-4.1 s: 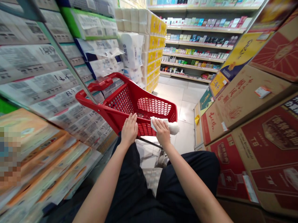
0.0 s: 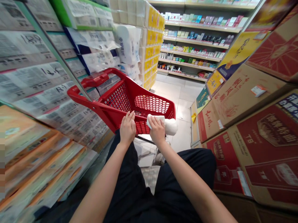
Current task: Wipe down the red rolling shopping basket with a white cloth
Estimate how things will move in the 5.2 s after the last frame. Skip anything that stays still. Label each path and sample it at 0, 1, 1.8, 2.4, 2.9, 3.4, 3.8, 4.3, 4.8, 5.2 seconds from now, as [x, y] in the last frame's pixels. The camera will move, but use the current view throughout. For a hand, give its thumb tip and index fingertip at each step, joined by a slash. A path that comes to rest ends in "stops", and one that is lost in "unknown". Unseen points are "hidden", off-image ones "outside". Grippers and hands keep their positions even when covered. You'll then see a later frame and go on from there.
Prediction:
white cloth: [163, 124] [169, 123] [175, 124] [173, 121] [166, 124] [165, 126] [149, 120] [164, 124] [161, 125] [152, 122]
right hand: [151, 126]/[148, 117] [164, 130]/[160, 120] [174, 133]/[168, 123] [173, 118]/[174, 114] [164, 124]/[164, 119] [163, 124]/[164, 118] [138, 122]/[140, 112] [166, 128]/[162, 119] [154, 125]/[153, 116] [148, 123]/[145, 116]

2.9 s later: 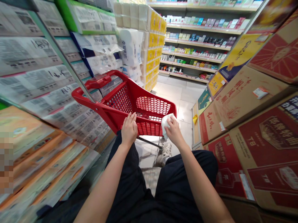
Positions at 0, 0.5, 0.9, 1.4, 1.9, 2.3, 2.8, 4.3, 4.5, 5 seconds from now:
white cloth: [167, 125] [166, 127] [150, 121] [165, 125] [162, 127] [153, 123] [169, 127] [147, 123] [155, 123] [171, 128]
right hand: [165, 125]/[165, 120] [164, 126]/[165, 119] [139, 123]/[141, 113] [167, 129]/[163, 120] [155, 126]/[154, 117] [149, 124]/[146, 117] [169, 128]/[167, 121] [139, 122]/[137, 114] [151, 126]/[147, 118] [169, 128]/[166, 122]

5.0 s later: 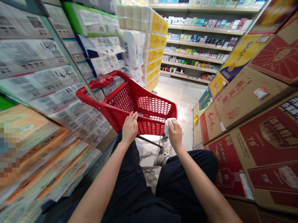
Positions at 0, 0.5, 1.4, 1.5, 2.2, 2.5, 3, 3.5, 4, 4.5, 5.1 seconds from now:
white cloth: [171, 127] [150, 121] [153, 124] [148, 122] [169, 127] [150, 122] [164, 124] [164, 125] [160, 124] [164, 125] [165, 125]
right hand: [170, 128]/[167, 121] [146, 123]/[143, 116] [146, 122]/[145, 116] [140, 121]/[139, 114] [170, 127]/[169, 120] [144, 121]/[144, 114] [164, 127]/[161, 120] [159, 126]/[157, 118] [158, 126]/[155, 119] [161, 126]/[158, 119] [164, 127]/[161, 120]

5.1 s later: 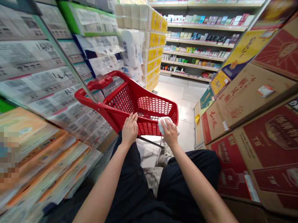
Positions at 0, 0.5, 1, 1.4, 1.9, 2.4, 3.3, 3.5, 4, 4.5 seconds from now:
red rolling shopping basket: [133, 105] [134, 105] [134, 105] [132, 104] [133, 105] [134, 105] [155, 110] [153, 107] [151, 106] [151, 109]
white cloth: [166, 126] [153, 123] [168, 126] [166, 128] [158, 123] [172, 130] [156, 142] [147, 131] [144, 130] [167, 133]
left hand: [136, 122]/[139, 114] [136, 122]/[139, 114] [136, 122]/[139, 114] [136, 122]/[139, 114] [136, 123]/[139, 114] [136, 123]/[139, 114] [142, 114]/[144, 109] [143, 123]/[146, 118] [138, 130]/[142, 123] [137, 134]/[142, 125]
right hand: [166, 128]/[162, 120] [146, 123]/[145, 116] [169, 129]/[165, 121] [159, 127]/[158, 118] [156, 127]/[153, 119] [174, 131]/[170, 124] [157, 143]/[154, 133] [146, 136]/[144, 127] [142, 136]/[138, 129] [172, 136]/[164, 131]

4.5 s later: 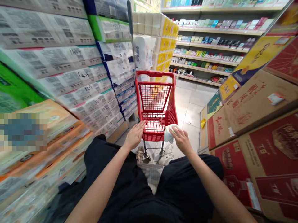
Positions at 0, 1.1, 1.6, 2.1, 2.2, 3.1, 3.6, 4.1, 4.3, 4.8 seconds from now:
white cloth: [170, 133] [160, 132] [173, 132] [153, 133] [159, 133] [156, 133] [175, 133] [154, 134] [168, 133] [159, 134]
left hand: [143, 130]/[147, 123] [139, 138]/[144, 128] [140, 138]/[144, 128] [140, 138]/[144, 129] [140, 138]/[144, 128] [143, 140]/[144, 129] unknown
right hand: [175, 136]/[168, 130] [160, 138]/[154, 131] [172, 136]/[167, 130] [150, 138]/[145, 131] [160, 138]/[154, 132] [152, 139]/[147, 132] [174, 137]/[168, 131] [149, 139]/[144, 133] [167, 138]/[161, 132] [154, 139]/[150, 132]

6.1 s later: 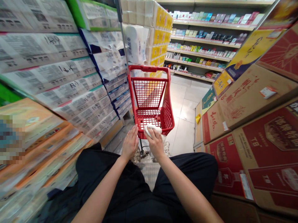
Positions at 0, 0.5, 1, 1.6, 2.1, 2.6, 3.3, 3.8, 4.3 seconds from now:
white cloth: [153, 131] [160, 131] [154, 131] [155, 131] [171, 130] [162, 132] [149, 131] [170, 128] [170, 130]
right hand: [148, 137]/[143, 130] [158, 136]/[154, 132] [147, 134]/[144, 131] [152, 135]/[149, 131] [169, 133]/[165, 129] [156, 135]/[153, 131] [147, 137]/[142, 131] [171, 134]/[165, 130] [170, 136]/[165, 128]

